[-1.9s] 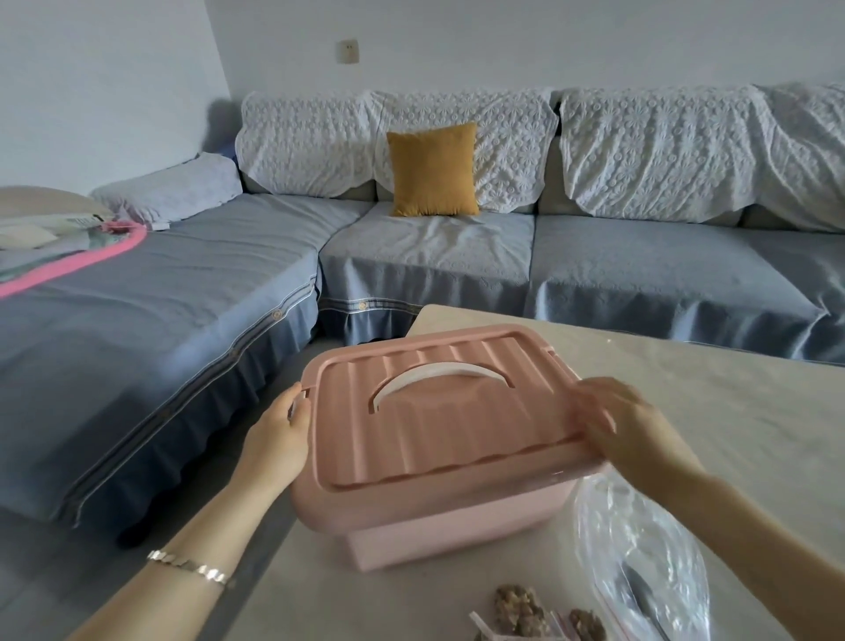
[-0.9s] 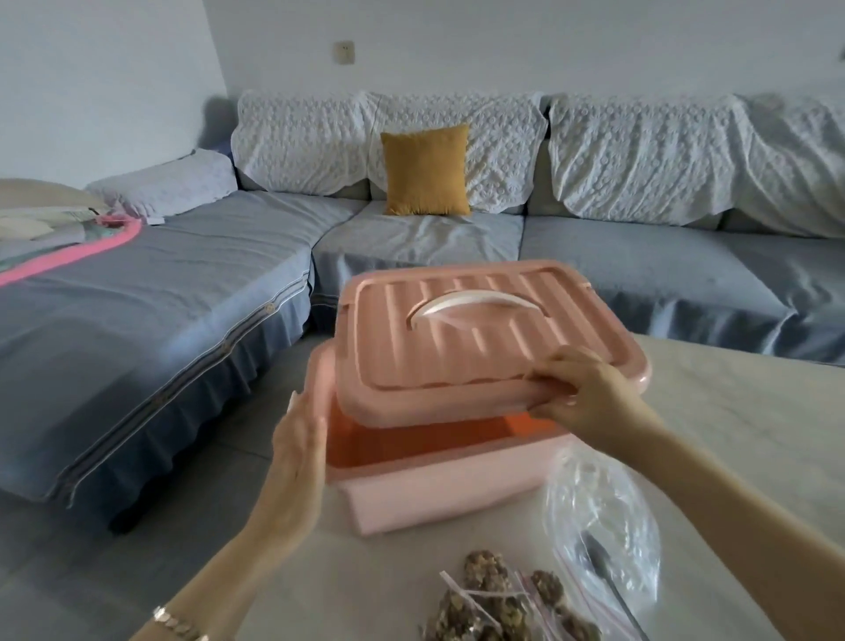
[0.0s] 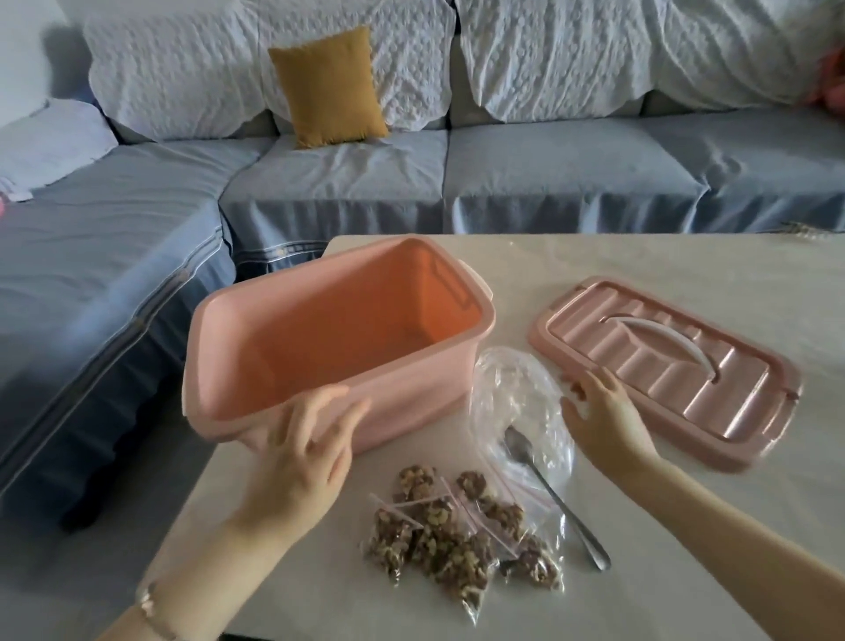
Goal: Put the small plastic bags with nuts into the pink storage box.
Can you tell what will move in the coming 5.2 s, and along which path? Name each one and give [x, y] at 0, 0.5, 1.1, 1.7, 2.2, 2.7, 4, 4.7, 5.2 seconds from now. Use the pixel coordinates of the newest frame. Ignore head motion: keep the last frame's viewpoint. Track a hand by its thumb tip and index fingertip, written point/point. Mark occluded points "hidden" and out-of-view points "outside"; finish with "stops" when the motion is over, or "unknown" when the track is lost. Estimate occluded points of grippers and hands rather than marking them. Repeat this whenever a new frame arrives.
pair of small bags of nuts: [396, 535] [391, 531] [307, 379] [275, 369] [308, 357] [309, 358] [295, 369] stops
small bag of nuts: [459, 562] [444, 554] [399, 409] [349, 337] [359, 341] stops
small bag of nuts: hidden hidden [419, 576] hidden hidden hidden [465, 552] [413, 408] [311, 361]
small bag of nuts: [503, 518] [503, 518] [503, 518] hidden hidden hidden [507, 521] [485, 370] [352, 349]
left hand: [355, 428]/[366, 395] [395, 490]/[385, 502] [247, 337]/[253, 335] [241, 328]/[248, 330] [290, 316]/[294, 324] [282, 324]/[288, 333] [488, 504]/[490, 484] [397, 370]/[388, 379] [285, 345]/[293, 345]
right hand: [563, 399]/[558, 378] [438, 487]/[456, 493] [436, 385]/[415, 377] [351, 317]/[347, 325] [323, 323]/[317, 318] [334, 330]/[336, 330] [509, 499]/[522, 480] [504, 350]/[503, 360] [352, 328]/[350, 331]

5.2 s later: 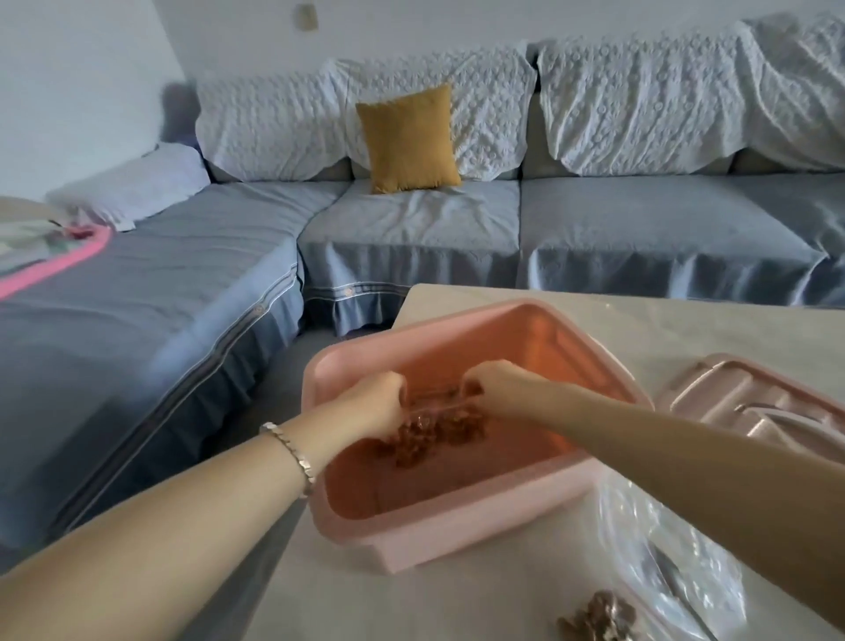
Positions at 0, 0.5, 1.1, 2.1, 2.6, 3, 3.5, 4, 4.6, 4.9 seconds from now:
pink lid with white handle: [766, 416] [766, 416] [766, 416] [766, 416] [766, 416] [766, 416] [766, 416] [821, 464] [812, 471] outside
small bag of nuts: [417, 431] [404, 430] [398, 449] [398, 449] [398, 449] hidden hidden hidden hidden hidden
small bag of nuts: [461, 420] [441, 429] [453, 447] [453, 447] [453, 447] hidden hidden hidden hidden hidden
small bag of nuts: hidden hidden [605, 622] [541, 600] [421, 406] [400, 450] [394, 461] [412, 453] stops
small bag of nuts: hidden hidden outside outside [518, 421] [448, 457] [441, 453] [449, 443] stops
left hand: [392, 411]/[403, 413] [388, 394]/[395, 389] [634, 637]/[588, 560] [594, 636]/[562, 602] [423, 408]/[392, 401] [392, 431]/[386, 433] [403, 413]/[398, 406] [599, 451]/[562, 452] [602, 454]/[557, 470] [619, 449]/[568, 442]
right hand: [463, 397]/[458, 399] [452, 389]/[454, 383] outside [658, 635]/outside [486, 387]/[484, 364] [444, 434]/[442, 426] [451, 408]/[451, 400] [795, 524]/[828, 544] [832, 538]/[841, 530] outside

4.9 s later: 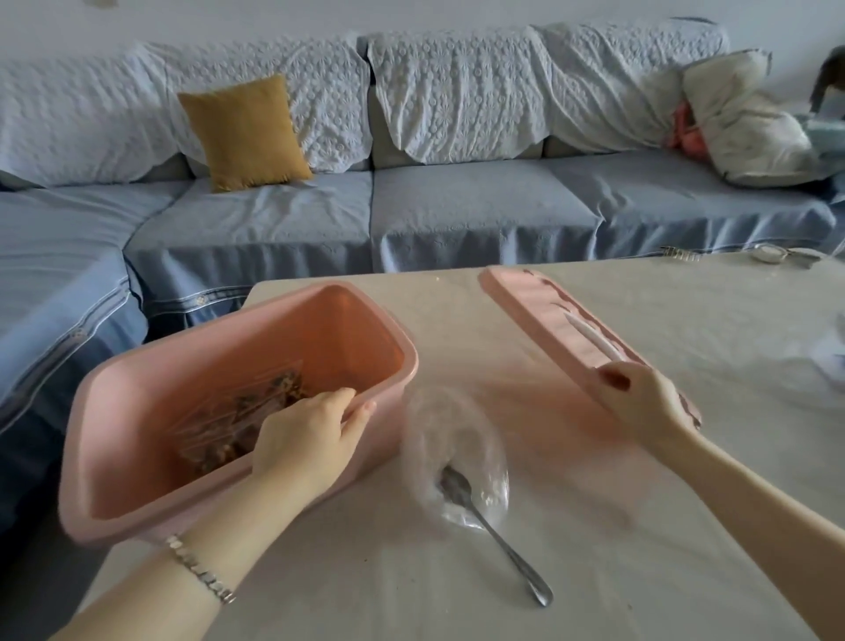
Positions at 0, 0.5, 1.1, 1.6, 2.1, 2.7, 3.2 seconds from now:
pink storage box: [240, 416] [240, 416] [240, 416] [240, 416] [240, 416] [247, 476] [237, 425]
pink lid with white handle: [590, 346] [336, 351] [292, 378] [290, 379] [288, 379] [286, 378] [256, 340]
left hand: [376, 396]/[353, 401] [101, 356]/[43, 328] [82, 448]/[74, 413] [87, 448]/[10, 441] [53, 461]/[52, 429] [103, 453]/[111, 474] [208, 410]/[181, 442]
right hand: [593, 380]/[596, 393] [377, 435]/[376, 402] [374, 335]/[375, 316] [380, 322]/[403, 301] [383, 327]/[392, 343] [316, 407]/[341, 392] [331, 311]/[340, 305]

